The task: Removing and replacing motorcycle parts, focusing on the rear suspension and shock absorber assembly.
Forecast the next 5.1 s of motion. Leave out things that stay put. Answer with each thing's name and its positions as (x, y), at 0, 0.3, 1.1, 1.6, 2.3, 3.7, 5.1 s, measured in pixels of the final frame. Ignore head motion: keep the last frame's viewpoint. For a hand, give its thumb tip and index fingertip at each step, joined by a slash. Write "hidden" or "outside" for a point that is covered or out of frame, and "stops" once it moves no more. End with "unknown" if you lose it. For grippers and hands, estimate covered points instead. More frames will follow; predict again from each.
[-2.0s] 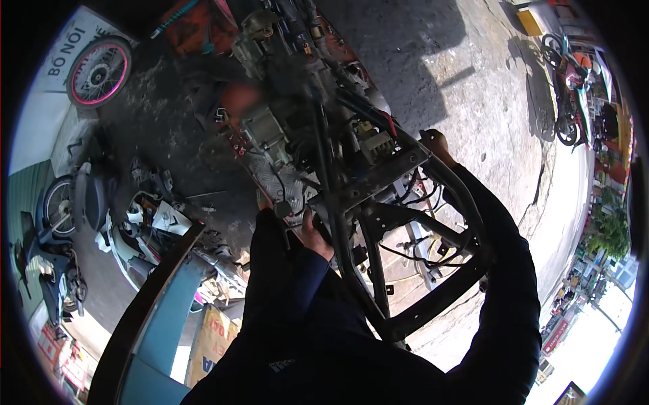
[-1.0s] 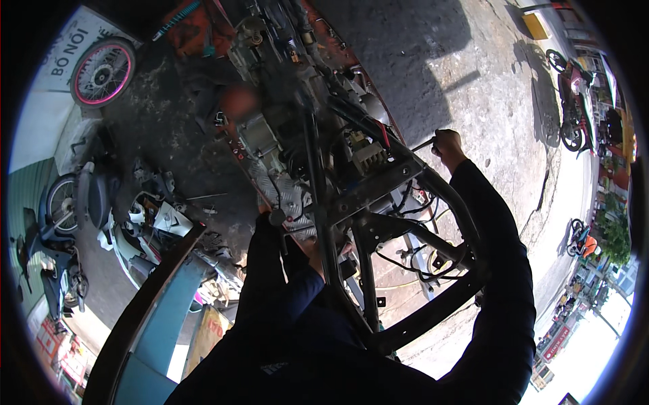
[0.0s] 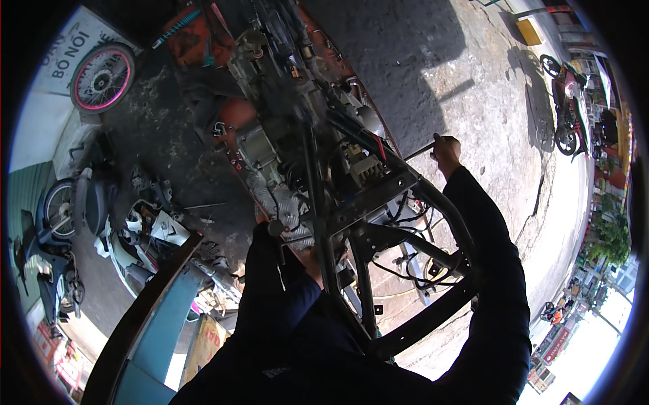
long steel rod: (421, 151) (423, 155) (447, 113) (393, 153) (266, 248) (279, 240) (278, 244)
left hand: (298, 182)/(299, 172) (343, 251)/(342, 238) (320, 210)/(320, 200) (358, 251)/(353, 236) (361, 250)/(359, 235) (359, 252)/(355, 237) (231, 249)/(250, 247)
right hand: (436, 132)/(435, 139) (439, 134)/(439, 142) (496, 111)/(492, 112) unknown

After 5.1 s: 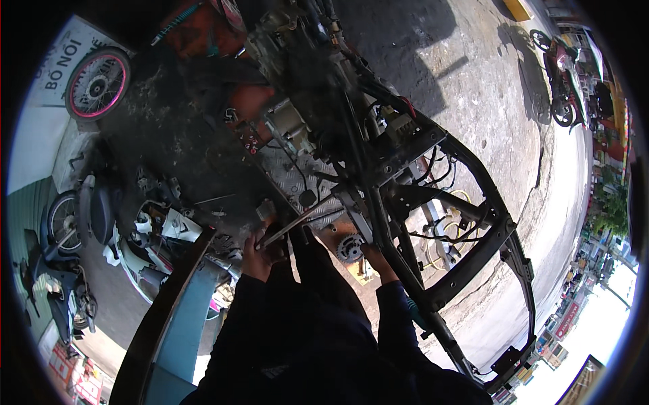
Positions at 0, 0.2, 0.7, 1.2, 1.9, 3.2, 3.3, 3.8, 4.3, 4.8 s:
long steel rod: (295, 223) (286, 224) (298, 221) (310, 220) (294, 201) hidden hidden (307, 196) (317, 221) (317, 221)
left hand: (248, 235)/(266, 231) (257, 232)/(264, 247) (264, 230)/(267, 246) (286, 227)/(287, 240) (284, 198)/(301, 192) (298, 188)/(307, 186) (291, 190)/(298, 189) (309, 186)/(315, 195) (260, 210)/(252, 219) (237, 212)/(246, 203)
right hand: (361, 249)/(369, 245) (354, 246)/(360, 241) (361, 250)/(368, 246) (382, 254)/(390, 257) (343, 253)/(350, 249) (345, 227)/(351, 217) (346, 242)/(352, 231) (357, 245)/(369, 232) (334, 279)/(330, 282) (329, 271)/(329, 271)

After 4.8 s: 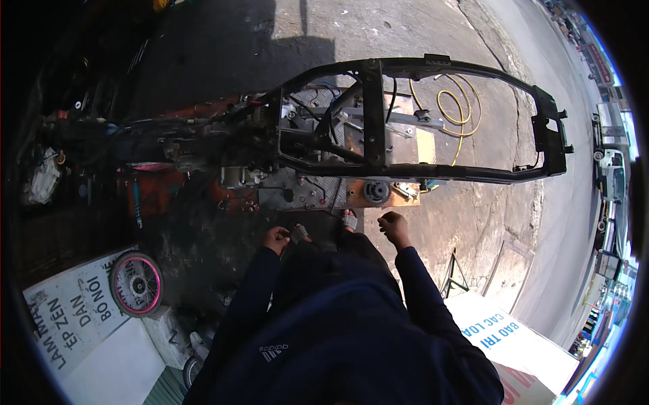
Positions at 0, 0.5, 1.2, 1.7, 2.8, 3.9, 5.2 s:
teal coil-spring shock absorber: (137, 200) (137, 200) (137, 200) (137, 200) (137, 200) (93, 217) (79, 84)
dark gray rag: (198, 197) (198, 197) (198, 197) (198, 197) (175, 236) (98, 217) hidden
left hand: (288, 241)/(288, 231) (273, 257)/(260, 243) (318, 277)/(309, 279) (264, 273)/(258, 273) (161, 213)/(160, 211) (90, 218)/(93, 218) (74, 60)/(72, 65)
right hand: (379, 218)/(381, 219) (409, 256)/(412, 257) (369, 217)/(369, 215) (231, 224)/(229, 216) (180, 227)/(182, 226) (89, 229)/(90, 240) (73, 90)/(70, 104)

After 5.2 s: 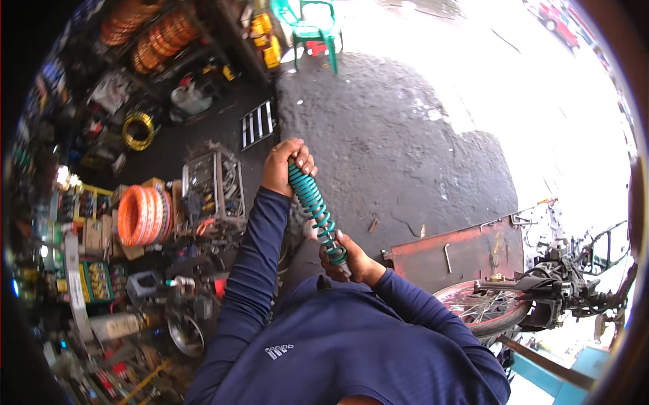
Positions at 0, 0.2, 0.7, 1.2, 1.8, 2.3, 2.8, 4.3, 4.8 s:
teal coil-spring shock absorber: (313, 206) (351, 143) (462, 93) (528, 107) (574, 167) (594, 220) (591, 235) (593, 229) (593, 229)
left hand: (297, 139)/(292, 155) (351, 77)/(344, 88) (483, 63)/(476, 69) (537, 91)/(540, 96) (583, 172)/(581, 171) (595, 215)/(596, 220) (592, 232)/(594, 240) stops
right hand: (340, 230)/(330, 260) (376, 159)/(351, 184) (452, 110)/(450, 121) (518, 114)/(517, 115) (562, 153)/(565, 161) (607, 222)/(612, 227) (601, 230)/(601, 243) (601, 226)/(602, 238) (602, 225)/(604, 237)

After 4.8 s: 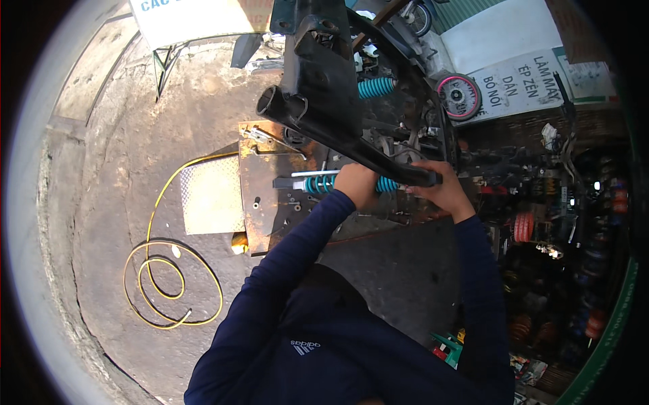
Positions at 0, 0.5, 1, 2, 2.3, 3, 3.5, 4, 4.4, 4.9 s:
teal coil-spring shock absorber: (348, 184) (350, 181) (324, 180) (324, 180) (324, 180) (324, 180) (341, 148) (343, 139) (335, 129) (340, 134)
metal socket tool: hidden hidden (319, 233) (338, 229) (344, 230) (348, 225) hidden hidden hidden hidden
left hand: (376, 187)/(381, 171) (366, 188)/(359, 163) (295, 296)/(290, 293) (323, 236)/(321, 235) (335, 225)/(337, 218) (342, 224)/(343, 222) (364, 160)/(371, 150) (366, 160)/(365, 144) (356, 157)/(360, 136) (359, 163)/(363, 140)
right hand: (410, 194)/(413, 163) (414, 199)/(435, 187) (354, 285)/(354, 283) (333, 228)/(340, 224) (340, 228)/(344, 227) (345, 223)/(346, 220) (481, 181)/(481, 162) (472, 160)/(471, 149) (471, 152)/(469, 144) (471, 158)/(469, 149)

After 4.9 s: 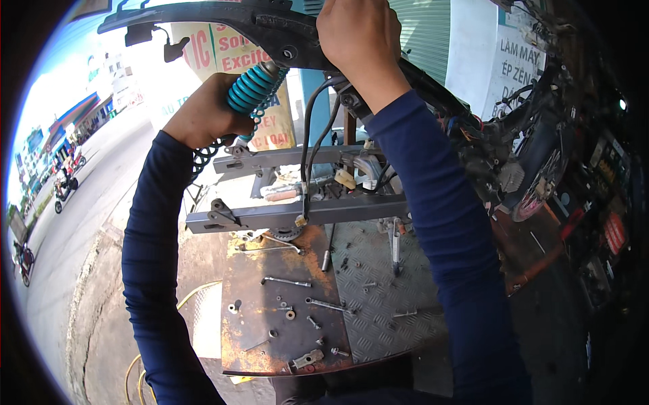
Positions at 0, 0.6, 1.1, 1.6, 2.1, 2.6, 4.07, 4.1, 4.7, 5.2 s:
teal coil-spring shock absorber: (231, 116) (236, 112) (245, 112) (244, 110) (251, 104) (250, 103) (250, 109) (251, 108) (246, 118) (252, 128)
metal socket tool: hidden hidden outside outside (284, 65) hidden (304, 42) (304, 42) (317, 43) (339, 71)
left hand: (251, 130)/(252, 104) (257, 122)/(254, 101) (265, 121)/(260, 102) (261, 119)/(256, 99) (263, 121)/(265, 101) (268, 116)/(262, 104) (288, 94)/(282, 52) (290, 88)/(288, 43) (283, 101)/(297, 85) (283, 128)/(295, 87)
right hand: outside outside outside outside (292, 57)/(291, 45) (304, 54)/(307, 43) (323, 47)/(314, 26) (318, 50)/(310, 30) (332, 60)/(330, 37) (343, 96)/(364, 67)

